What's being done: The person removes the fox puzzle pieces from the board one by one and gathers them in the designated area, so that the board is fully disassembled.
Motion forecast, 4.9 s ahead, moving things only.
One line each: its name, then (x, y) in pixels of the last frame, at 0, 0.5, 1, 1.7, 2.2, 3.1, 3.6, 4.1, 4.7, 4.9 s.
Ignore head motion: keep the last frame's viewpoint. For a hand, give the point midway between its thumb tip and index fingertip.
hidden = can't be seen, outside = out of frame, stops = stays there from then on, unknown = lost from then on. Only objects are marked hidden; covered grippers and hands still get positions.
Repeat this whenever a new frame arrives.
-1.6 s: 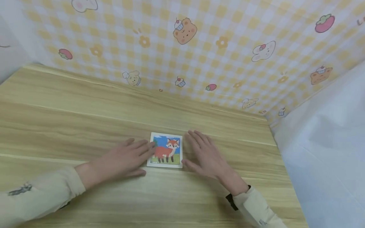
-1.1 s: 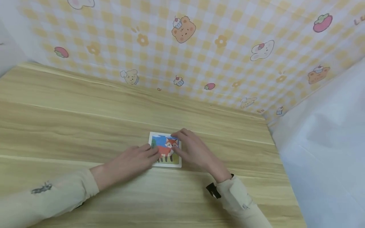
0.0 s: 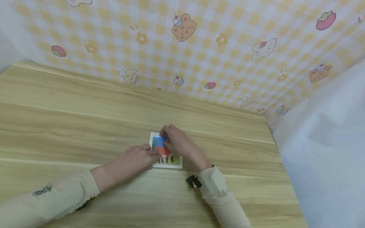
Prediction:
sky and treetop corner puzzle piece: (157, 140) (158, 139) (159, 139) (188, 137) (189, 140) (187, 142) (187, 141) (186, 142) hidden hidden
right hand: (159, 140) (159, 139) (161, 137) (190, 136) (190, 139) (189, 139) (189, 138) (181, 135) (169, 142) (167, 143)

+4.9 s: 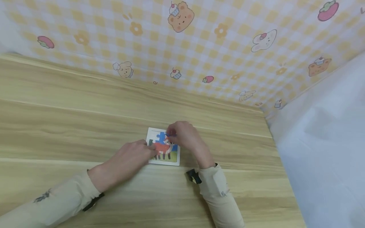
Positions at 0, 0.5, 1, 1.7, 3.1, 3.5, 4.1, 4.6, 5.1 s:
sky and fox ear puzzle piece: (164, 137) (164, 137) (164, 137) (164, 137) (164, 136) (164, 136) (164, 136) (168, 133) (183, 129)
left hand: (147, 159) (146, 159) (146, 159) (147, 158) (147, 159) (147, 159) (151, 155) (154, 155) (154, 156)
right hand: (165, 139) (165, 139) (166, 138) (167, 138) (166, 137) (166, 137) (165, 137) (171, 133) (186, 130)

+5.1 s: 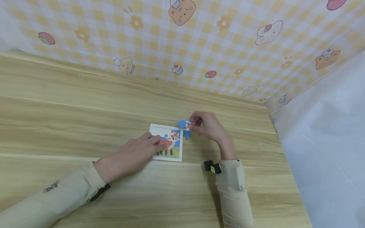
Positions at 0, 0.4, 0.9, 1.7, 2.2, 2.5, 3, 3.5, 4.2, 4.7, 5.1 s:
sky and fox ear puzzle piece: (185, 125) (196, 126) (200, 130) (199, 134) (199, 134) (199, 134) (197, 135) (197, 135) hidden hidden hidden
right hand: (188, 127) (200, 128) (204, 131) (203, 135) (203, 136) (202, 136) (202, 128) (187, 129) (174, 136) stops

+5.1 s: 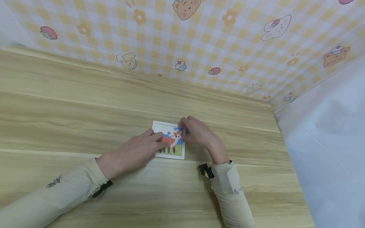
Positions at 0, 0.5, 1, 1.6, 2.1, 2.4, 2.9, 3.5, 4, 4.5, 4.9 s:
fox face corner puzzle piece: (179, 132) (178, 131) (178, 131) (178, 131) (186, 129) (190, 128) (196, 128) (202, 130) (209, 130) (213, 133) (212, 133)
left hand: (158, 151) (159, 151) (158, 152) (159, 152) (157, 152) (156, 151) (156, 151) (156, 151) (156, 151) (158, 145) (154, 138)
right hand: (179, 134) (179, 134) (178, 133) (178, 133) (187, 130) (190, 130) (196, 130) (202, 131) (210, 132) (215, 133) (215, 135)

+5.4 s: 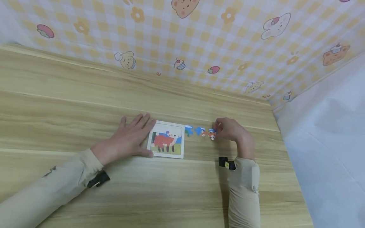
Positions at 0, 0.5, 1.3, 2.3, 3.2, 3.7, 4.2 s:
right hand: (214, 135) (213, 135) (211, 124) (161, 138) stops

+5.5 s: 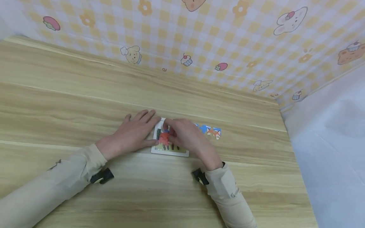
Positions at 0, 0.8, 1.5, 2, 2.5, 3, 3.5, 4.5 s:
fox tail and tree puzzle piece: (163, 135) (174, 129) (208, 126) (208, 128) (200, 137) (195, 141) stops
right hand: (163, 136) (176, 130) (211, 127) (210, 129) (202, 138) (198, 141) stops

